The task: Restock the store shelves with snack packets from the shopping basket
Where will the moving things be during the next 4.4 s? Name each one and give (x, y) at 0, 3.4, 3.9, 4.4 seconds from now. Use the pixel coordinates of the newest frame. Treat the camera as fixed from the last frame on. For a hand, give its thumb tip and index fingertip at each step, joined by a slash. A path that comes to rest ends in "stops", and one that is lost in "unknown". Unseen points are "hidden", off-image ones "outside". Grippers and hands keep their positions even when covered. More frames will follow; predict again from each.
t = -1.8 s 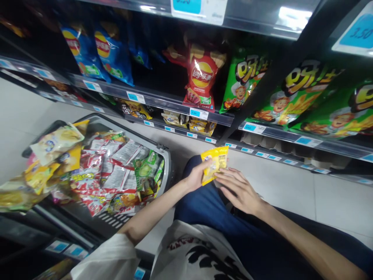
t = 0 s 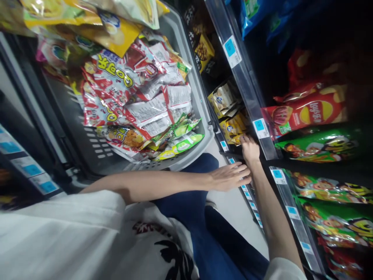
pale yellow snack packet: hidden hidden (238, 194) (232, 200)

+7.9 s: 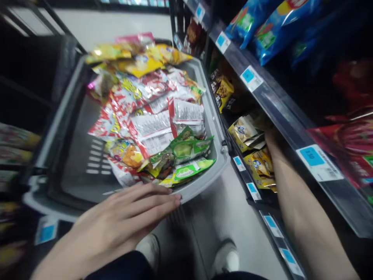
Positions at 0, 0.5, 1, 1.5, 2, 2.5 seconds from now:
green QQ gummy packet: (185, 148) (185, 148) (185, 148) (185, 148) (189, 141) (187, 99)
grey shopping basket: (134, 132) (158, 137) (157, 139) (159, 135) stops
left hand: (159, 216)/(182, 203) (169, 218)/(181, 205) (167, 218)/(175, 209) (175, 159)/(179, 143) (172, 144)/(176, 124) (179, 130)/(179, 111)

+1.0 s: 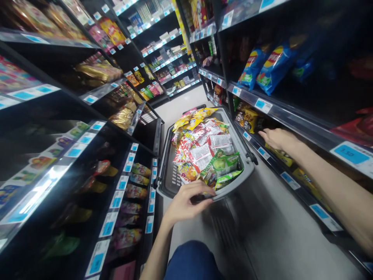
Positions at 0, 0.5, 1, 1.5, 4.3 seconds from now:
green QQ gummy packet: (225, 163) (225, 163) (222, 157) (217, 134) (194, 139)
left hand: (212, 200)/(216, 195) (213, 168)/(215, 159) (211, 160)/(212, 148) (213, 151)/(212, 141) (196, 131)/(198, 129)
right hand: (264, 129)/(266, 135) (222, 148)/(217, 152) (217, 151)/(216, 143) (226, 126)/(237, 123) unknown

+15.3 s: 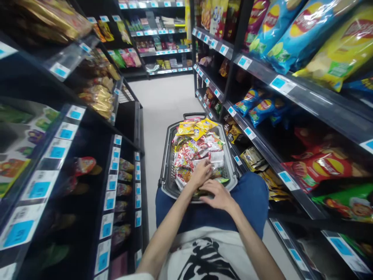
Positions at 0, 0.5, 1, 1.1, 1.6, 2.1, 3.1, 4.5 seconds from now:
left hand: (212, 170)/(214, 167) (213, 169)/(214, 168) (217, 184)/(216, 164) (217, 184)/(216, 164) (215, 184)/(212, 168) (216, 187)/(214, 176) (211, 187)/(218, 188) (211, 188)/(218, 189)
right hand: (202, 197)/(201, 190) (219, 172)/(218, 173) (232, 166)/(232, 165) (232, 166)/(232, 165) (230, 167)/(228, 164) (230, 167)/(228, 164) (231, 171)/(230, 173) (229, 174)/(229, 172)

